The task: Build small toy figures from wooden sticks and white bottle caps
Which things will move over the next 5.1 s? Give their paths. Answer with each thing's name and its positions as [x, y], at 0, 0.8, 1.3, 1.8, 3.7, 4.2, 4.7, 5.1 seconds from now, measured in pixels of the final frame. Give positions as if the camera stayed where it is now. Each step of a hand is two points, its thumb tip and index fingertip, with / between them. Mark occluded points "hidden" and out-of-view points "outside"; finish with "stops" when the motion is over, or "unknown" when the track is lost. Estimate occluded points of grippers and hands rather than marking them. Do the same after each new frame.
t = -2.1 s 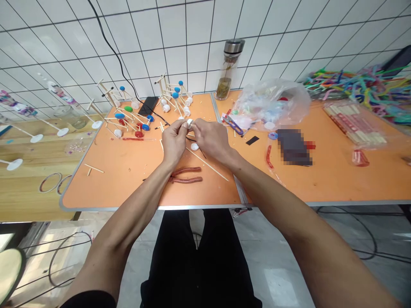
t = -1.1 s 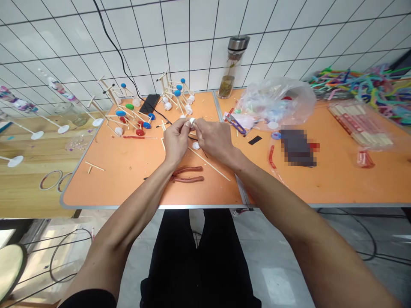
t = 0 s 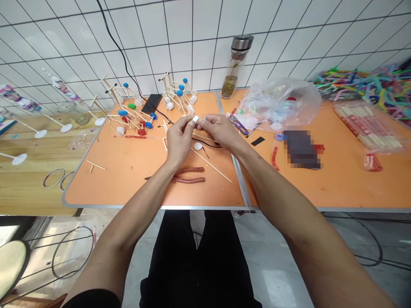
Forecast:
left hand: [197, 118]/[199, 119] [196, 117]/[195, 118] [196, 117]/[195, 117] [193, 115]/[193, 117] [193, 118]/[195, 125] [194, 121]/[197, 128] stops
right hand: [194, 118]/[200, 129] [203, 120]/[201, 126] [201, 121]/[200, 127] [199, 119]/[200, 132] [198, 126]/[196, 132] [197, 125]/[196, 132] [197, 126]/[197, 134] [198, 128]/[197, 133]

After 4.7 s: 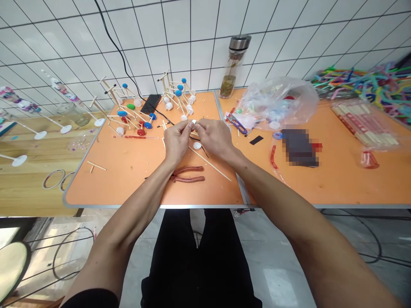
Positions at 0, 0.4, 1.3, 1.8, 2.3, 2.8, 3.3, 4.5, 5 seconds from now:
left hand: [194, 121]/[198, 129] [194, 122]/[197, 129] [193, 122]/[197, 128] [190, 124]/[196, 130] [194, 122]/[199, 129] [193, 121]/[199, 123] stops
right hand: [196, 126]/[196, 133] [197, 128]/[196, 133] [193, 127]/[198, 131] [197, 133]/[195, 133] [195, 131]/[204, 130] [195, 123]/[199, 134] [195, 122]/[207, 132] [201, 120]/[206, 127] [200, 121]/[205, 128]

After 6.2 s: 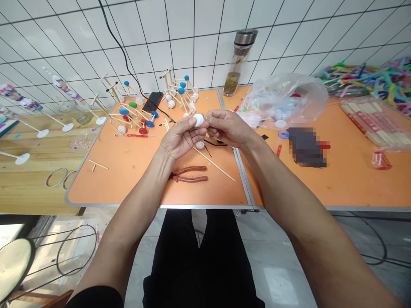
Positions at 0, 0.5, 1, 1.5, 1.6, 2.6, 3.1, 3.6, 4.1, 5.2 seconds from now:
white bottle cap: [198, 120] [195, 116] [207, 128] [214, 121] [219, 119] hidden hidden hidden hidden hidden
white bottle cap: [200, 145] [200, 145] [200, 145] [200, 145] [200, 145] [190, 122] [194, 121] stops
short wooden stick: hidden [203, 118] [209, 110] [217, 106] [221, 103] [201, 119] [203, 124] hidden hidden hidden
left hand: [196, 117]/[199, 116] [200, 113]/[197, 110] [214, 131]/[212, 126] [199, 122]/[196, 124] [201, 137]/[197, 136] [196, 128]/[193, 117] [197, 127]/[196, 116] [199, 124]/[196, 117] [193, 115]/[193, 117] [196, 120]/[199, 120]
right hand: [205, 118]/[208, 126] [201, 111]/[206, 119] [201, 115]/[210, 123] [206, 108]/[213, 114] [210, 103]/[217, 111] [200, 121]/[200, 123] [203, 124]/[201, 127] [202, 124]/[200, 127] [202, 123]/[201, 127] [200, 126]/[199, 130]

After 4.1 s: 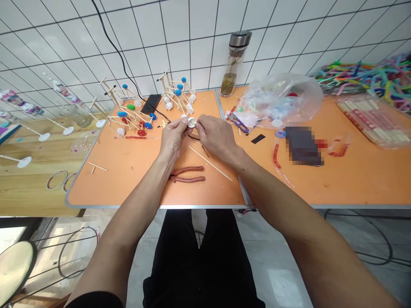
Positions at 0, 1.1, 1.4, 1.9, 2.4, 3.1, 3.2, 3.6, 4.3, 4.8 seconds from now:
left hand: [190, 116]/[190, 119] [192, 121]/[195, 121] [193, 122]/[196, 121] [193, 122]/[196, 123] [192, 121]/[195, 122] [193, 123]/[196, 118] [193, 123]/[196, 118] [194, 124]/[197, 119] [195, 121]/[199, 123] [194, 122]/[200, 122]

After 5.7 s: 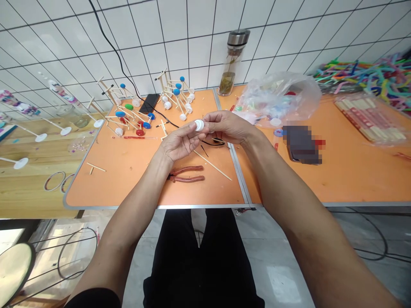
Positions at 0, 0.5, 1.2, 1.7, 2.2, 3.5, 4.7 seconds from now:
white bottle cap: hidden hidden hidden [208, 125] hidden [202, 122] [192, 139]
white bottle cap: [199, 125] [198, 124] [197, 126] [192, 120] [194, 121] [184, 116] [177, 147]
short wooden stick: hidden hidden hidden [200, 122] hidden [193, 120] [185, 143]
left hand: [196, 124]/[201, 123] [195, 124]/[200, 120] [195, 126]/[198, 120] [188, 119]/[195, 116] [190, 120]/[195, 118] [191, 109]/[187, 113] unknown
right hand: [201, 128]/[203, 128] [197, 127]/[203, 127] [199, 126]/[202, 128] [202, 112]/[197, 119] [196, 125]/[199, 126] [193, 123]/[199, 118] [188, 143]/[190, 138]

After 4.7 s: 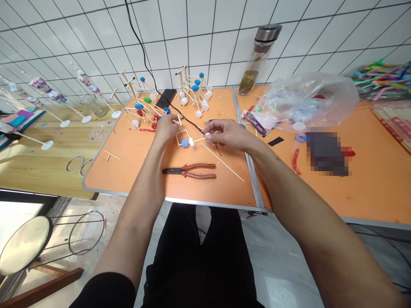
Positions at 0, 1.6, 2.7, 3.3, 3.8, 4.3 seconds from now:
white bottle cap: [208, 136] [205, 150] stops
white bottle cap: [191, 142] [189, 153] stops
short wooden stick: [200, 139] [197, 152] stops
wooden stick frame with blue cap: hidden [199, 119] [184, 116] [176, 113] [172, 112] [173, 112]
long wooden stick: [221, 135] [221, 135] [221, 135] [209, 132] [213, 148] [225, 146]
right hand: [203, 140]/[206, 135] [209, 112]/[211, 121] [232, 114]/[227, 116] [224, 132]/[220, 137] [234, 144]/[232, 144] [233, 134]/[238, 132]

